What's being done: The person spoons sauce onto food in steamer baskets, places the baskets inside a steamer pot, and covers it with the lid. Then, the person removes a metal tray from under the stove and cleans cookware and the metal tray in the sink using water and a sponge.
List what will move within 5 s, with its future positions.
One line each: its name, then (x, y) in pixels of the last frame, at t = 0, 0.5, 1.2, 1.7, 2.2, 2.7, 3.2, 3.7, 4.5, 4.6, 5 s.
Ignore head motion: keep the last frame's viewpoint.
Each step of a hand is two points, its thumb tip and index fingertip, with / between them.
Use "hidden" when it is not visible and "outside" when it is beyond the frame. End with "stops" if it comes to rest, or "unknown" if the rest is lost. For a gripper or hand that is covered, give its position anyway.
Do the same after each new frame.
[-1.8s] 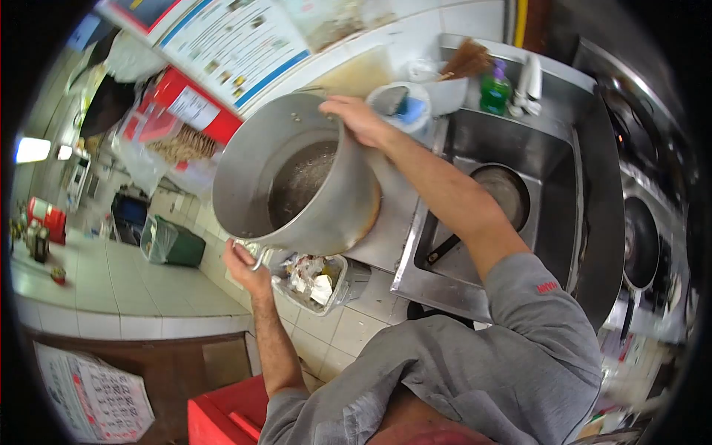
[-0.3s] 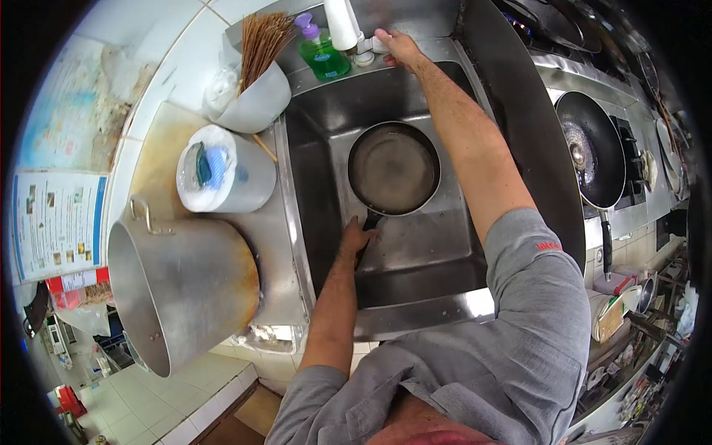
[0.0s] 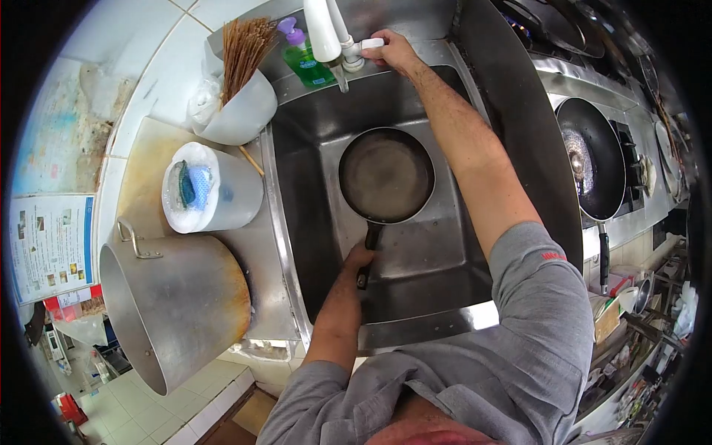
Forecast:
small black frying pan: (386, 176) (403, 182) (345, 181) (396, 181) (421, 180) (439, 221) stops
left hand: (378, 255)/(367, 246) (399, 260)/(392, 260) (355, 268)/(348, 264) (404, 253)/(400, 257) (444, 267)/(439, 262) (536, 360)/(531, 333) (584, 397)/(597, 387) (600, 383)/(606, 380) outside outside outside
right hand: (358, 50)/(368, 39) (365, 193)/(360, 181) (382, 172)/(380, 172) (413, 170)/(410, 164) (459, 298)/(456, 294) (515, 378)/(524, 364) (544, 405)/(549, 399) (563, 435)/(567, 436) outside stops

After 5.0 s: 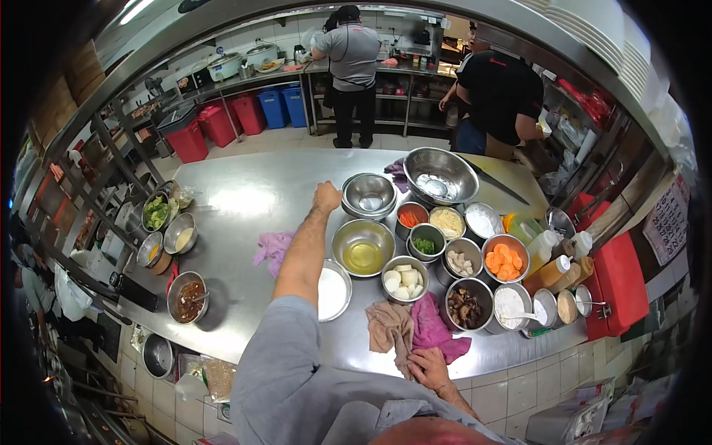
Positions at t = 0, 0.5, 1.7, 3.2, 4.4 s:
small steel bowl: (368, 194) (370, 193) (366, 186) hidden outside
left hand: (339, 192)/(329, 187) (342, 192)/(338, 189) (356, 164)/(355, 164) unknown
right hand: (411, 366)/(410, 358) (411, 362)/(411, 354) (411, 360)/(412, 352) outside/(355, 440) outside

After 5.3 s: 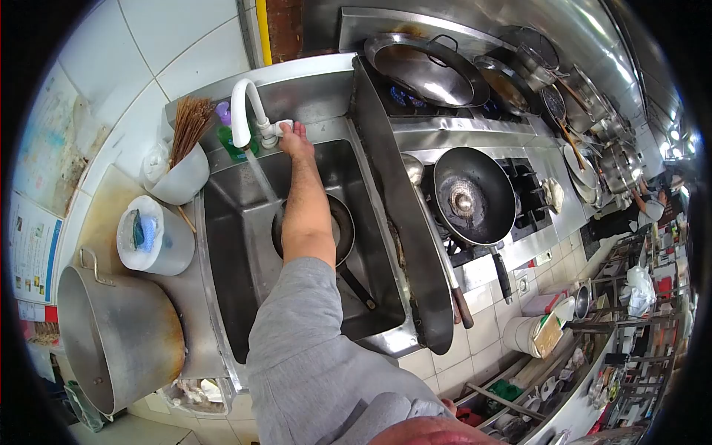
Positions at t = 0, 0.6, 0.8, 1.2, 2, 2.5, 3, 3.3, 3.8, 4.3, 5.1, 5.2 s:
greasy metal drip tray: hidden hidden hidden hidden hidden hidden hidden hidden (578, 222) (578, 222) (579, 207) (579, 207)
left hand: (280, 123)/(284, 123) (278, 128)/(284, 124) (278, 128)/(287, 124) (255, 172)/(266, 166) (584, 302)/(586, 301) (563, 215)/(564, 198) (573, 201)/(573, 189) (588, 223)/(586, 216) (584, 217)/(583, 211) (586, 214)/(583, 209) (586, 249)/(580, 248) (586, 249)/(581, 248)
right hand: (435, 404)/(439, 400) (436, 401)/(441, 398) (436, 398)/(440, 396) (438, 385)/(441, 382) (524, 366)/(524, 364) (523, 381)/(521, 382) (558, 324)/(556, 326) (573, 253)/(570, 253) (570, 229)/(566, 230) (591, 244)/(589, 245) (588, 209)/(583, 211) (588, 208)/(584, 209)

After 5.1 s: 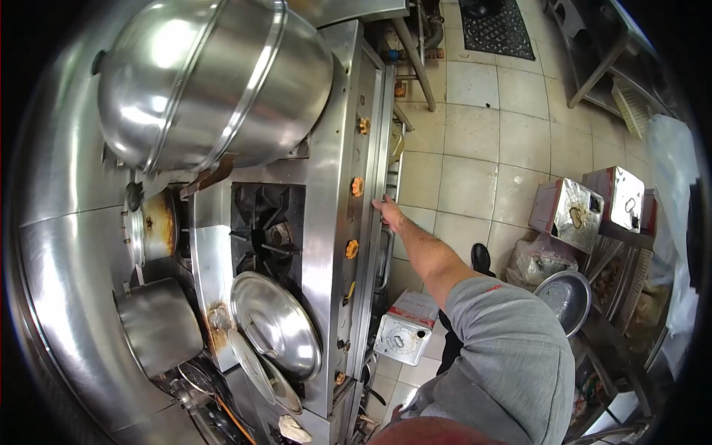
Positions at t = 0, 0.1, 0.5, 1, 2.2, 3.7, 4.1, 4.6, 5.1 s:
greasy metal drip tray: (382, 167) (381, 165) (407, 158) (458, 160) (519, 295) outside outside outside outside
left hand: (396, 398)/(391, 396) (402, 388)/(396, 386) (416, 303)/(413, 302) (414, 224)/(411, 227) (502, 323)/(499, 324) outside outside outside outside
right hand: (373, 201)/(381, 198) (373, 197)/(376, 198) (419, 196)/(434, 201) (521, 208)/(530, 209) (611, 341)/(621, 338) outside outside outside outside

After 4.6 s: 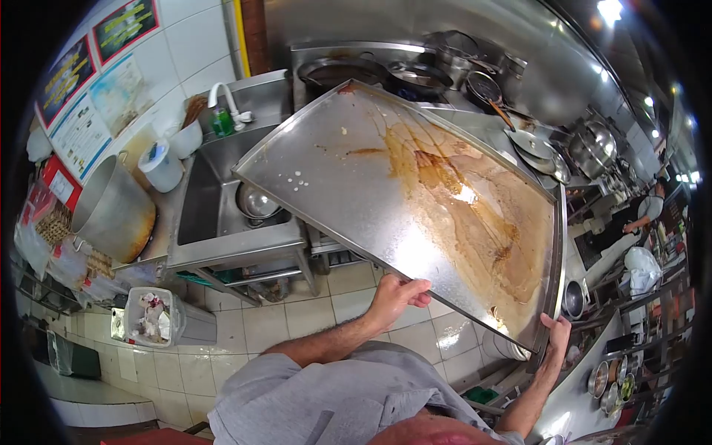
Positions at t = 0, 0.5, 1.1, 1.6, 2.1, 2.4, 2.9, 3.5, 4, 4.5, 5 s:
greasy metal drip tray: (423, 200) (284, 177) (315, 198) (253, 66) (140, 118) (160, 110) (192, 134) (120, 138) (108, 171) (109, 164) (96, 184)
left hand: (425, 282)/(426, 286) (325, 288)/(309, 279) (325, 284)/(295, 281) unknown
right hand: (544, 317)/(545, 314) (484, 292)/(487, 291) (575, 255)/(566, 240) unknown

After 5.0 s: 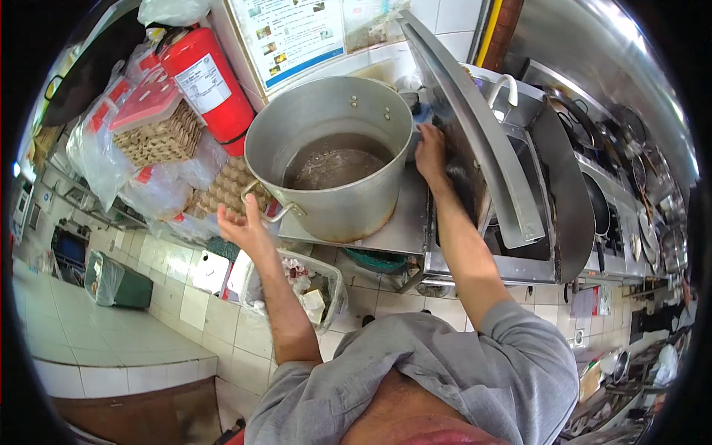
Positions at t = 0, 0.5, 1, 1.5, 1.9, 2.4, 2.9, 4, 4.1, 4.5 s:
large aluminum stock pot: (332, 158) (322, 157) (304, 165) stops
greasy metal drip tray: (467, 145) (467, 145) (467, 145) (467, 145) (438, 152) (454, 163) stops
white plastic tub: (418, 128) (410, 140) (409, 174) (410, 195) (410, 195) (410, 195) hidden hidden hidden hidden
green and blue sponge: (417, 109) (417, 109) (430, 167) (416, 140) (447, 194) (480, 268) (509, 282) (508, 289) (508, 289) (509, 295)
left hand: (249, 200)/(228, 203) (226, 180)/(226, 187) (209, 178)/(213, 184) (377, 238)/(382, 233) (430, 148)/(424, 146) (427, 141)/(421, 139) (423, 137)/(417, 133) (426, 138)/(422, 129) (425, 140)/(421, 131) (420, 148)/(414, 139)
right hand: (421, 140)/(418, 124) (410, 147)/(409, 147) (412, 185)/(409, 178) (415, 162)/(422, 145) (427, 227)/(437, 205) (483, 285)/(493, 262) (508, 293)/(521, 279) (511, 292)/(512, 285) (513, 290)/(512, 284) (517, 296)/(515, 287)

